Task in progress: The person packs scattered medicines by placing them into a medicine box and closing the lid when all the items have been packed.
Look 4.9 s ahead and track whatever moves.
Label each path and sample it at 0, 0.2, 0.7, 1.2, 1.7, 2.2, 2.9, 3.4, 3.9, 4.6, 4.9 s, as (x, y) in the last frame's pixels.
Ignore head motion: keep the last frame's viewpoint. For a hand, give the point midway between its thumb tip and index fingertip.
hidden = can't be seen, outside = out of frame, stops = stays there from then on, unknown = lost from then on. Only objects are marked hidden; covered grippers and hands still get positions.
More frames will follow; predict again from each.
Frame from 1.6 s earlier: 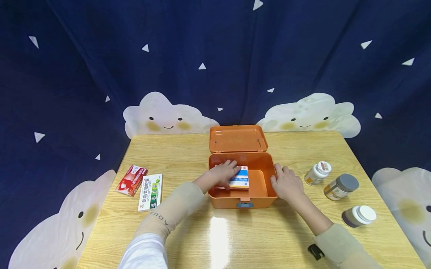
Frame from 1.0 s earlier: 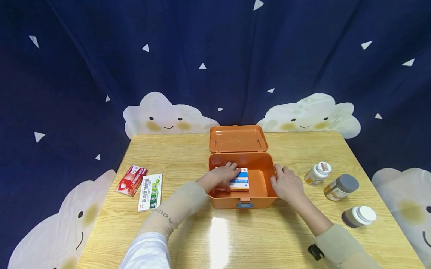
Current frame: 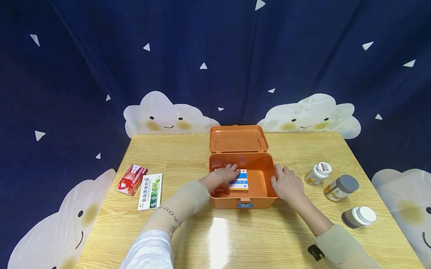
left hand: (238, 181) (237, 182) (237, 182) (237, 183) (243, 180) (241, 172) (219, 161) (200, 161) (181, 170) (162, 182) (159, 185)

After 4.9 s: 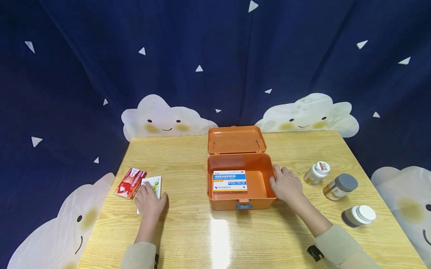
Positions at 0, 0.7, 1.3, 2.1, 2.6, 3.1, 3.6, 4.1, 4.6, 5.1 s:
white and green medicine carton: (150, 194) (150, 193) (150, 193) (151, 191) (154, 187) (157, 181) (163, 173) (173, 164) (184, 156) (197, 150)
left hand: (158, 188) (154, 192) (153, 193) (153, 191) (156, 188) (159, 181) (166, 174) (175, 167) (184, 159) (197, 153)

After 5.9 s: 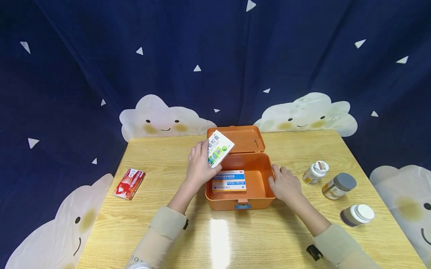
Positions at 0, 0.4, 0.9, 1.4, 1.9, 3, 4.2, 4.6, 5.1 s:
white and green medicine carton: (217, 149) (227, 153) (234, 159) (236, 166) (236, 171) (231, 177) (229, 179) stops
left hand: (216, 152) (225, 156) (233, 161) (237, 167) (237, 172) (233, 176) (231, 180) (231, 178) (235, 178)

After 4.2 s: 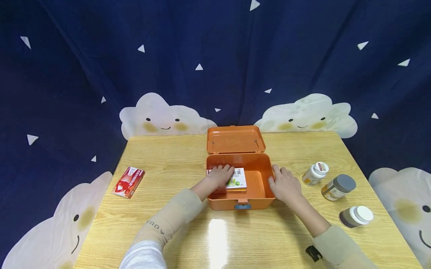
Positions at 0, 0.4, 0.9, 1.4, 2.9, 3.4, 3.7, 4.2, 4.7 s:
left hand: (231, 180) (231, 178) (235, 178) (235, 170) (173, 155) (154, 163) (145, 167) (135, 174) (134, 176)

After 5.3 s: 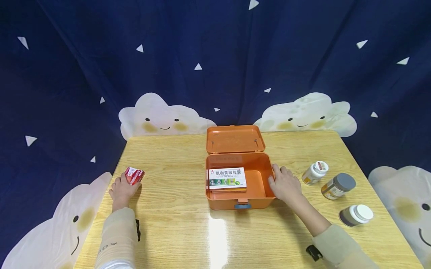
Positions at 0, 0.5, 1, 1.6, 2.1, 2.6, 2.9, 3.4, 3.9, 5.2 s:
red medicine carton: (131, 181) (131, 181) (133, 178) (143, 170) (152, 158) (166, 151) (175, 147) (190, 145) (205, 147) (230, 161)
left hand: (134, 178) (134, 179) (136, 175) (146, 167) (155, 156) (168, 149) (178, 146) (192, 145) (207, 147) (234, 162)

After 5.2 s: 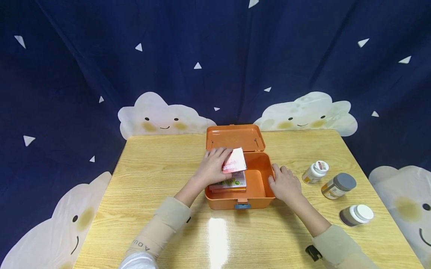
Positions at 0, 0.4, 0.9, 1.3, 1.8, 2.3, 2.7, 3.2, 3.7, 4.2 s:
red medicine carton: (230, 161) (231, 166) (230, 170) (230, 172) stops
left hand: (234, 162) (235, 167) (234, 171) (235, 172) (236, 173) (236, 174) (236, 174) (236, 175) (237, 174) (231, 161)

